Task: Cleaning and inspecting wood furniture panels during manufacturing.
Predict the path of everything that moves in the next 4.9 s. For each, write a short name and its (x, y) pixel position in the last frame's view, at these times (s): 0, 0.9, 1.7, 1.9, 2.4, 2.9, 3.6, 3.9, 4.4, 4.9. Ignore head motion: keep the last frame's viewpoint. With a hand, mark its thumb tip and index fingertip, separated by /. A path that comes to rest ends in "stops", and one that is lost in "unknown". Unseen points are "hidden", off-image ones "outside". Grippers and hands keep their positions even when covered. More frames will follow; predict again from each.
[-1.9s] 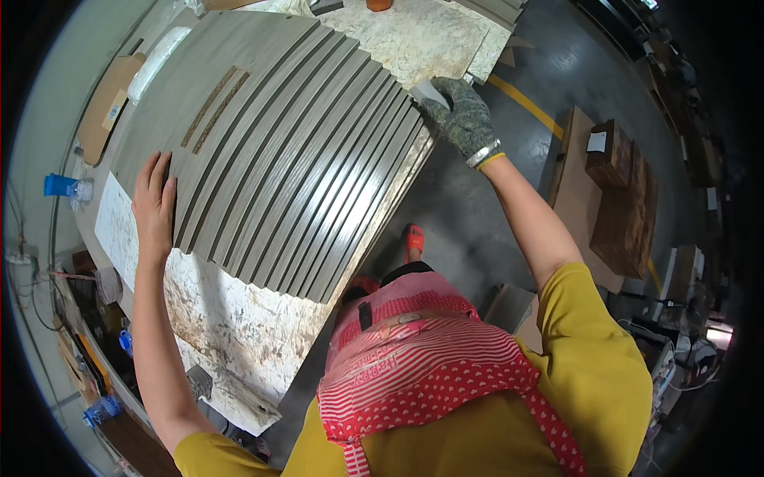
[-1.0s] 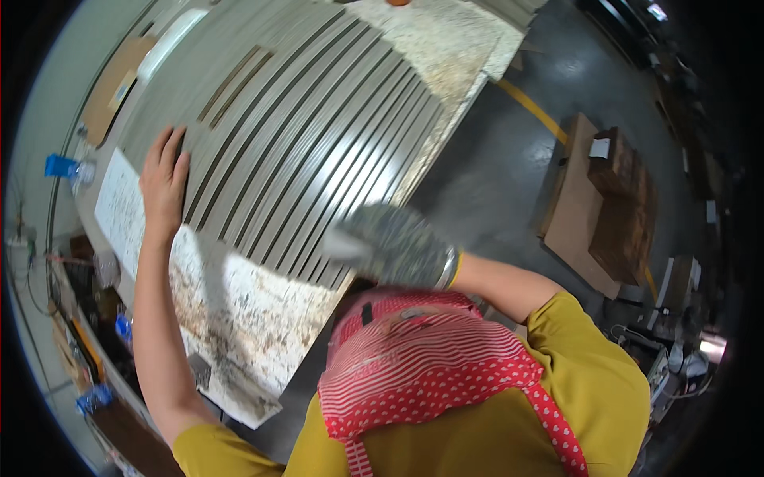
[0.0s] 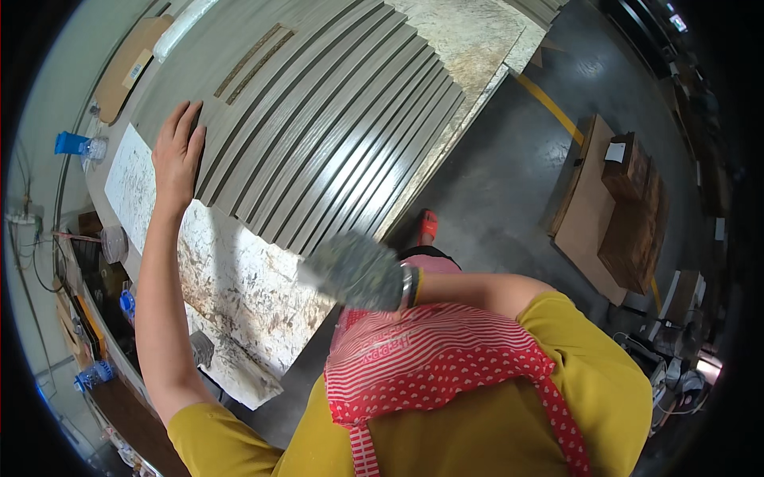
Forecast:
gray sanding sponge block: (313, 274) (406, 116) (462, 84) (449, 67) (443, 57) (417, 88) (385, 136) (436, 44) (427, 58) (272, 274)
right hand: (325, 286)/(321, 262) (405, 128)/(414, 108) (455, 95)/(465, 77) (449, 79)/(458, 57) (442, 67)/(448, 51) (412, 99)/(424, 79) (381, 154)/(393, 124) (433, 56)/(445, 40) (421, 69)/(434, 53) (277, 289)/(271, 259)

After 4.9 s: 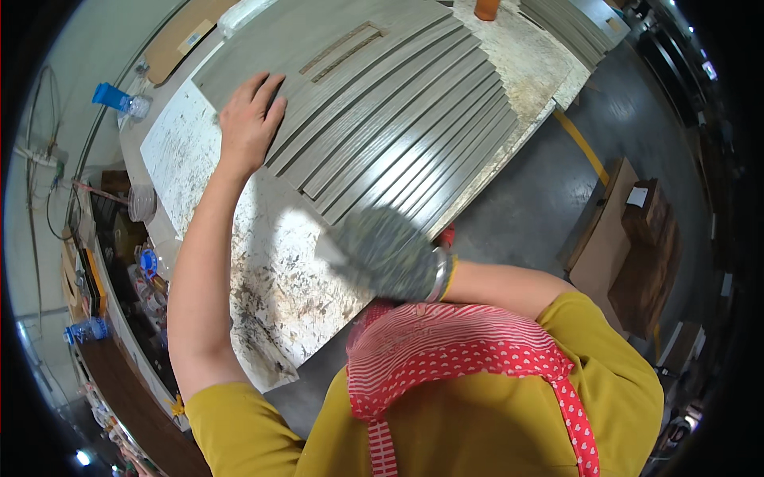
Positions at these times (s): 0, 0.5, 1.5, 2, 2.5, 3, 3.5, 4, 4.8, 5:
gray sanding sponge block: (331, 249) (352, 187) (510, 53) (494, 40) (454, 69) (389, 124) (314, 168) (399, 86) (470, 54) (497, 37)
right hand: (334, 265)/(332, 234) (360, 202)/(360, 180) (511, 59)/(518, 47) (487, 50)/(494, 40) (455, 74)/(467, 66) (383, 151)/(383, 133) (328, 173)/(338, 147) (405, 96)/(416, 91) (478, 58)/(485, 50) (493, 40)/(502, 36)

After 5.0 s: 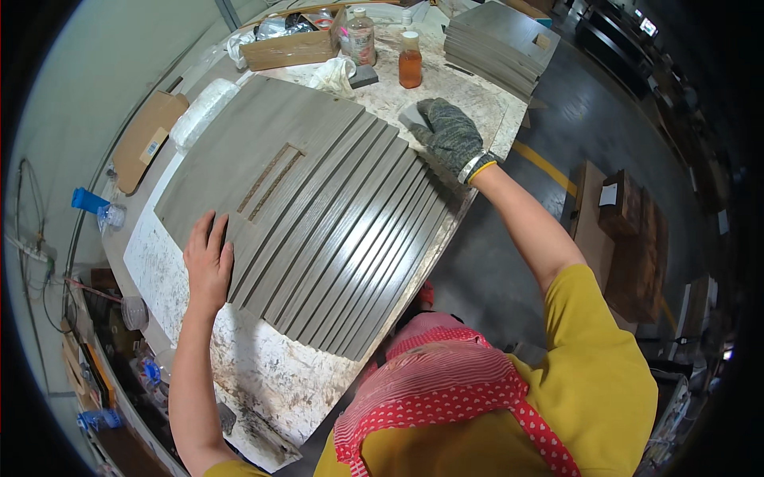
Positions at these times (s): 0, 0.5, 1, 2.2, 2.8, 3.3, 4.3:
gray sanding sponge block: (412, 117) (398, 96) (327, 176) (278, 213) (384, 85) (329, 135) (414, 117)
right hand: (406, 124)/(418, 113) (397, 102)/(409, 94) (319, 196)/(336, 181) (281, 240)/(280, 212) (380, 94)/(393, 86) (344, 132)/(350, 113) (406, 134)/(412, 122)

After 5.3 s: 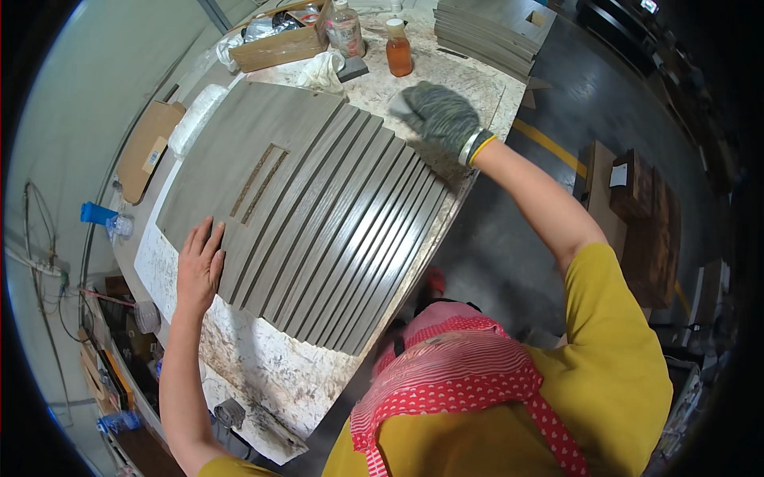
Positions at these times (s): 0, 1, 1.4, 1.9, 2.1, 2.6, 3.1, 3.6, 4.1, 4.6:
gray sanding sponge block: (402, 105) (316, 237) (375, 128) (419, 117) (380, 128) (427, 131) (395, 227) (296, 396) (277, 399) (256, 402)
left hand: (219, 253)/(219, 226) (221, 249)/(220, 223) (222, 252)/(221, 226) (220, 255)/(220, 228) (220, 256)/(221, 228) (216, 255)/(217, 228) (220, 253)/(215, 231) (198, 420)/(190, 406) (251, 456)/(245, 447) (180, 289)/(175, 273)
right hand: (393, 129)/(400, 107) (325, 235)/(333, 224) (380, 136)/(392, 125) (422, 122)/(426, 105) (395, 141)/(388, 116) (442, 122)/(426, 126) (406, 210)/(387, 219) (295, 402)/(291, 388) (270, 414)/(253, 405) (364, 122)/(359, 105)

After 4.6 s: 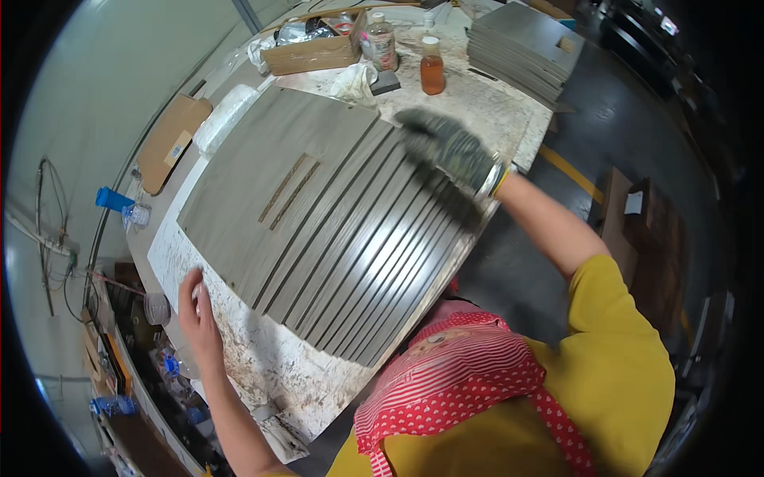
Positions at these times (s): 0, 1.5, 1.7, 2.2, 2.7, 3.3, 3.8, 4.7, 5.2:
white wiping cloth: (355, 82) (351, 145) (353, 119) (413, 104) (281, 318) (339, 205) (386, 139) (367, 194) (386, 149)
left hand: (200, 288)/(195, 271) (237, 220)/(221, 204) (241, 218)/(225, 203) (241, 219)/(226, 203) (239, 215)/(224, 200) (235, 222)/(220, 206) unknown
right hand: (402, 143)/(397, 124) (359, 139)/(341, 122) (370, 112)/(353, 99) (445, 99)/(432, 83) (305, 370)/(276, 364) (349, 247)/(339, 207) (398, 151)/(386, 141) (341, 256)/(340, 242) (388, 177)/(383, 164)

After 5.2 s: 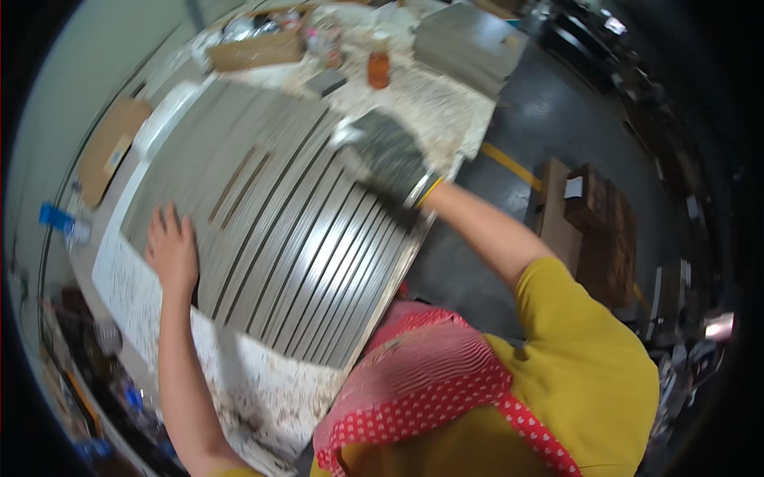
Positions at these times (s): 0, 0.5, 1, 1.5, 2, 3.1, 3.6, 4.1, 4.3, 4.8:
white wiping cloth: (346, 135) (386, 126) (348, 138) (357, 144) (396, 142) (338, 273) (314, 301) (375, 194) (416, 159) (418, 166)
left hand: (185, 220)/(168, 204) (176, 232)/(162, 214) (173, 237)/(158, 219) (182, 226)/(165, 210) (188, 215)/(171, 198) (188, 206)/(171, 188) (183, 215)/(166, 197) (180, 216)/(164, 198) (175, 221)/(161, 202) (179, 214)/(164, 195)
right hand: (345, 166)/(339, 153) (369, 131)/(371, 114) (348, 185)/(338, 157) (357, 196)/(345, 171) (382, 183)/(375, 164) (343, 303)/(324, 300) (311, 363)/(295, 337) (370, 237)/(362, 219) (392, 204)/(391, 180) (419, 180)/(415, 154)

